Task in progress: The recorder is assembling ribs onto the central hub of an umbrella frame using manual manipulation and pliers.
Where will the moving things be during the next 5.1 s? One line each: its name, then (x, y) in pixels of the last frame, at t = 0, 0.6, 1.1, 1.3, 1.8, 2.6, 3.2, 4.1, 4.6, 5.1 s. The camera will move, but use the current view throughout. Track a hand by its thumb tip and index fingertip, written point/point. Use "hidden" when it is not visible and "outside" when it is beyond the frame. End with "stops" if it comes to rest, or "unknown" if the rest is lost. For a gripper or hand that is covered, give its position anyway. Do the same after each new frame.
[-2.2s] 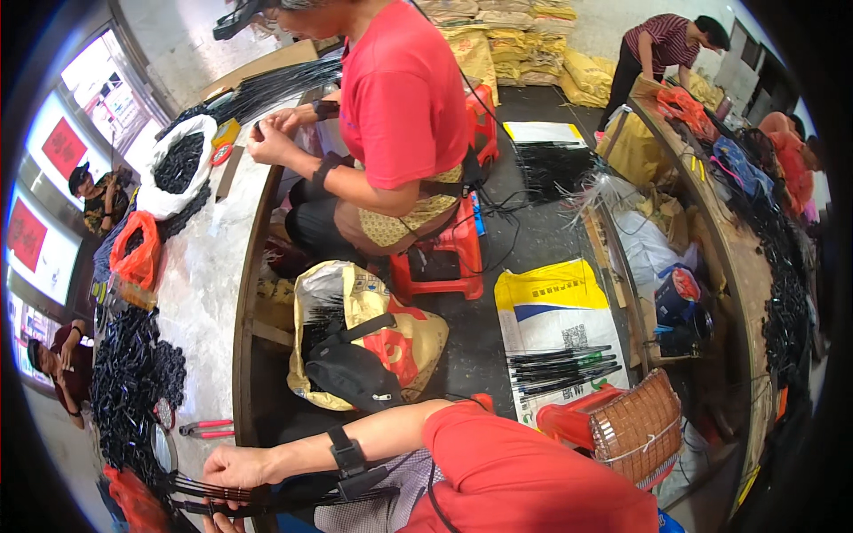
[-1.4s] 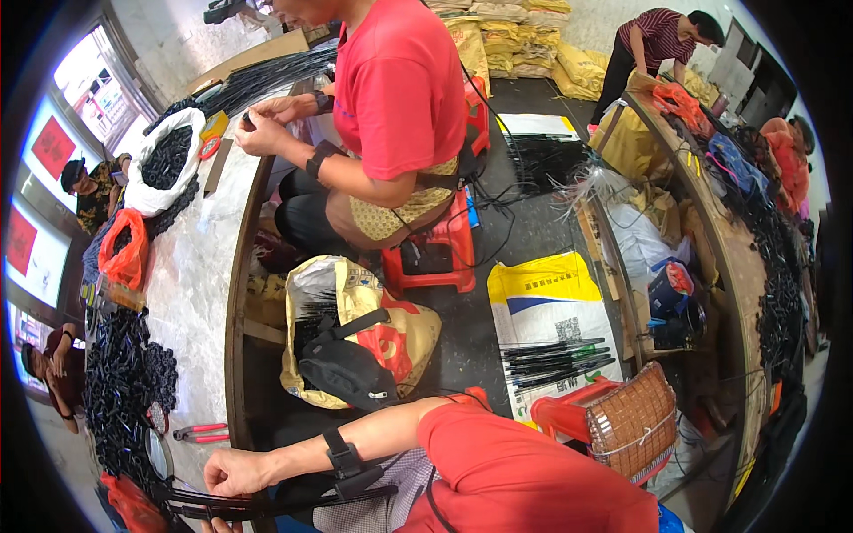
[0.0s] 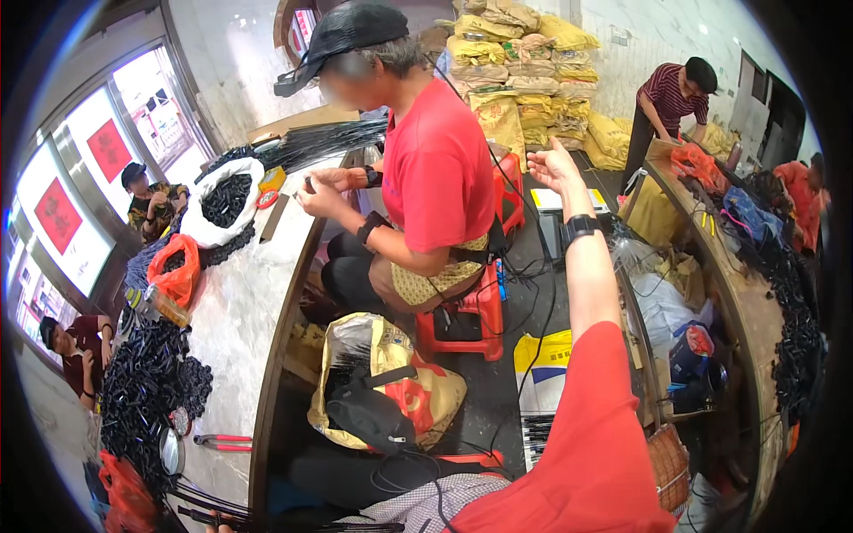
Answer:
black umbrella rib and hub assembly: (260, 522) (248, 510) (233, 512) (234, 510) (232, 512) (262, 530) (263, 532) (266, 524) (264, 526) (270, 517)
left hand: (223, 526)/(219, 518) (220, 518)/(215, 510) (212, 528)/(216, 524) (213, 529)/(217, 525) (210, 528)/(213, 523) outside/(223, 525) outside/(233, 528) (220, 523)/(221, 515) stops
right hand: (535, 154)/(554, 141) (501, 151)/(514, 131) (499, 143)/(510, 129) (506, 148)/(509, 133) (503, 154)/(509, 140) (280, 519)/(240, 473) (247, 525)/(246, 523) (238, 511)/(239, 508) (239, 519)/(242, 515) (233, 508)/(241, 512)

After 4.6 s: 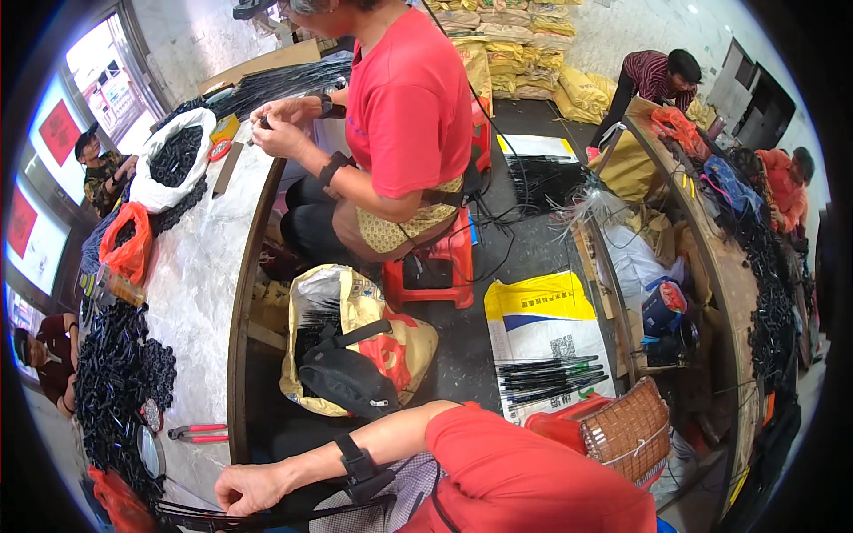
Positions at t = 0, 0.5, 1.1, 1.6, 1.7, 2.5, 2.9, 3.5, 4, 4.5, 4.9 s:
black umbrella rib and hub assembly: (260, 520) (263, 509) (253, 524) (256, 529) (256, 528) outside (271, 532) (271, 529) (264, 526) (253, 499) (256, 530)
left hand: (217, 531)/(215, 522) (219, 527)/(215, 517) outside/(227, 519) outside/(229, 523) outside/(229, 522) outside (246, 527)/(242, 516) (246, 530)/(235, 511) (230, 515)/(193, 502) (225, 508)/(198, 488) outside/(199, 517)
right hand: (233, 518)/(235, 513) (224, 508)/(234, 511) (247, 522)/(240, 523) (251, 528)/(240, 528) (252, 528)/(240, 527) outside/(242, 527) (270, 526)/outside (275, 519)/(288, 529) (254, 530)/(276, 532) (253, 501)/(259, 510) (257, 516)/(260, 522)

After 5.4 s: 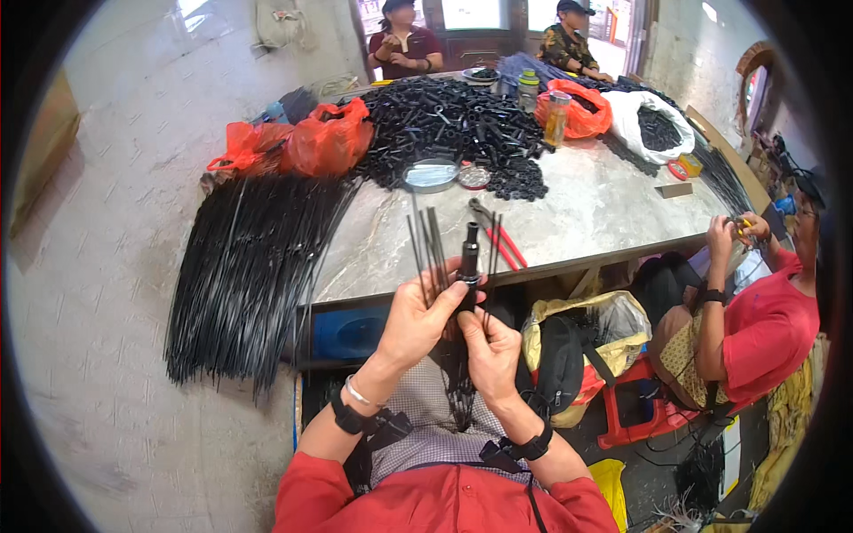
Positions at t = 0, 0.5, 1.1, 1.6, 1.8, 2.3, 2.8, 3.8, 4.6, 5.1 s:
black umbrella rib and hub assembly: (460, 317) (442, 313) (445, 303) (448, 294) (447, 295) (444, 293) (454, 297) (460, 299) (451, 299) (455, 312)
left hand: (459, 285)/(462, 263) (445, 283)/(448, 266) (432, 260)/(436, 257) (439, 257)/(441, 256) (439, 257)/(440, 256) (425, 254)/(430, 250) (438, 258)/(438, 254) (457, 260)/(456, 249) (441, 250)/(444, 243) (457, 265)/(459, 249)
right hand: (462, 316)/(452, 317) (452, 311)/(458, 301) (463, 281)/(470, 276) (462, 272)/(469, 269) (460, 273)/(467, 271) (463, 274)/(465, 272) (463, 276)/(478, 268) (465, 270)/(483, 266) (462, 274)/(475, 263) (456, 277)/(469, 268)

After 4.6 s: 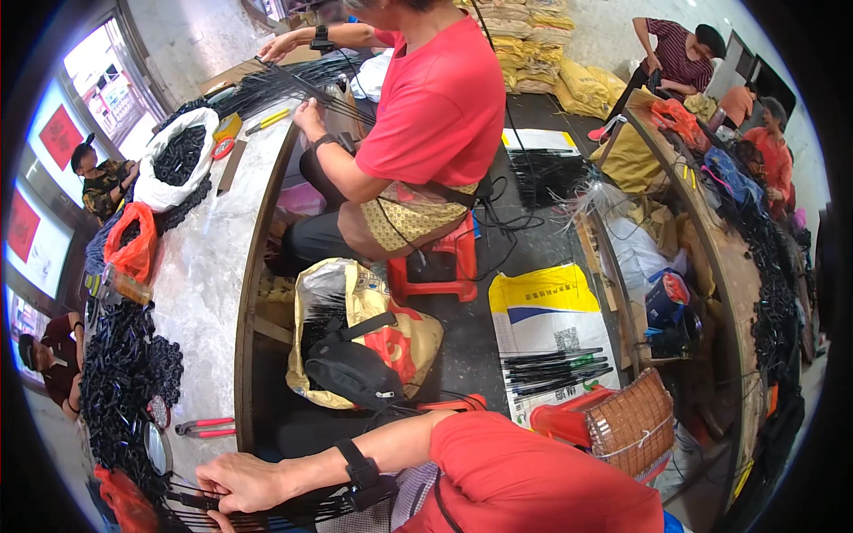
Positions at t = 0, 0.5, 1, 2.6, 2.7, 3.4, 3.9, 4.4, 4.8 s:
black umbrella rib and hub assembly: (253, 510) (261, 519) (261, 517) hidden hidden hidden hidden (249, 524) outside
left hand: (208, 510)/(205, 491) (214, 523)/(205, 502) (213, 517)/(213, 508) (209, 524)/(209, 514) (209, 524)/(209, 514) (206, 523)/(213, 516) (209, 527)/(212, 520) (218, 523)/(204, 507) (229, 531)/(215, 511)
right hand: (228, 503)/(218, 487) (229, 512)/(221, 496) (318, 411)/(269, 370) (631, 132)/(630, 132) (630, 132)/(629, 133) (623, 139)/(622, 137) (618, 136)/(616, 136) (474, 272)/(456, 260) (270, 504)/(238, 479)

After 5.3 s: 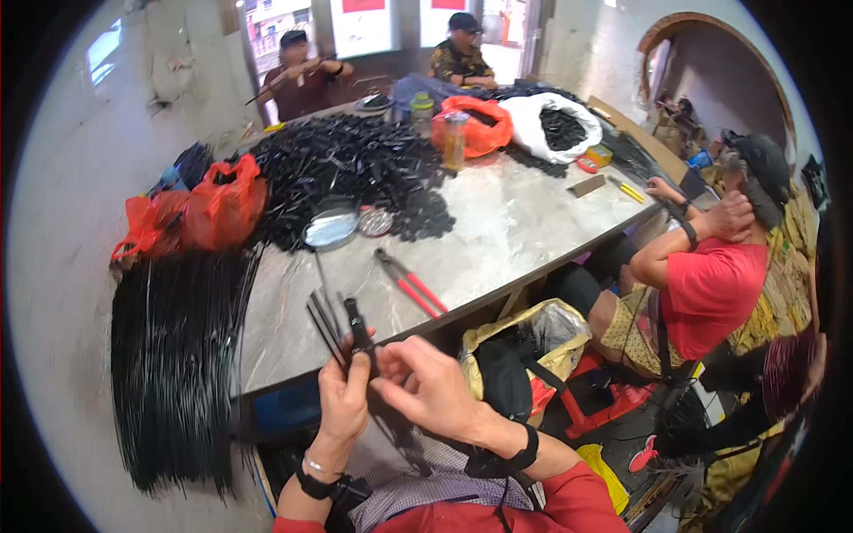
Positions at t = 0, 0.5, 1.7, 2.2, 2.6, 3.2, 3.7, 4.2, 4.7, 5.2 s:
black umbrella rib and hub assembly: (371, 380) (381, 362) (370, 346) (368, 353) (361, 381) (355, 393) (361, 404) (255, 406) (260, 473) (370, 383)
left hand: (362, 353)/(367, 332) (379, 339)/(384, 318) (351, 314)/(372, 316) (363, 332)/(363, 309) (352, 357)/(367, 320) (314, 366)/(366, 332) (321, 379)/(377, 338) (158, 348)/(174, 339) (122, 417)/(138, 403) (294, 343)/(375, 307)
right hand: (383, 381)/(385, 355) (391, 364)/(395, 352) (379, 349)/(392, 341) (381, 356)/(386, 342) (383, 389)/(383, 375) (377, 377)/(374, 370) (375, 388)/(366, 365) (427, 415)/(424, 400) (441, 433)/(441, 423) (396, 411)/(373, 403)

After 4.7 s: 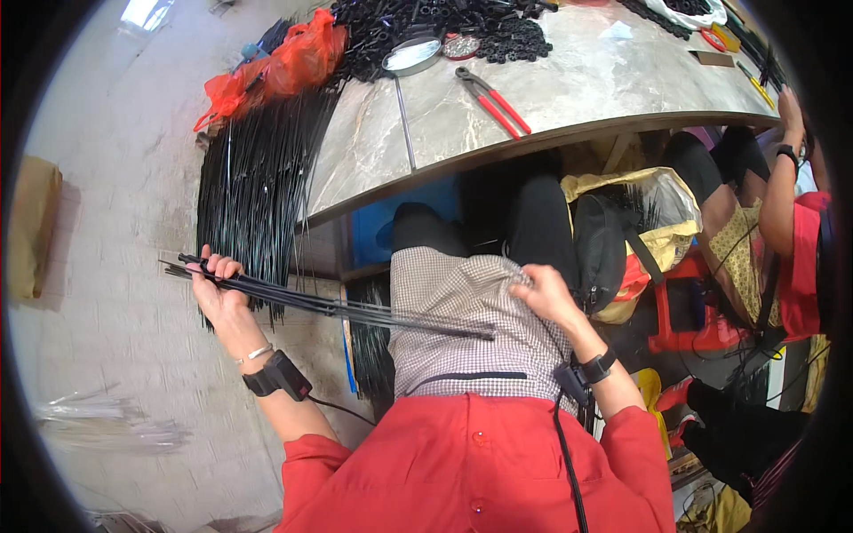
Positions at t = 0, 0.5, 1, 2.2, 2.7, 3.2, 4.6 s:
black umbrella rib and hub assembly: (313, 304) (401, 187) (366, 155) (340, 150) (319, 192) (337, 123) hidden
left hand: (185, 259)/(201, 243) (300, 131)/(399, 91) (297, 126)/(376, 84) (287, 132)/(376, 154) (230, 158)/(279, 158) (297, 112)/(345, 95) (302, 145)/(369, 137)
right hand: (512, 287)/(517, 277) (439, 232)/(422, 223) (406, 213)/(406, 221) (362, 162)/(368, 120) (336, 147)/(333, 97) (379, 131)/(387, 113) unknown

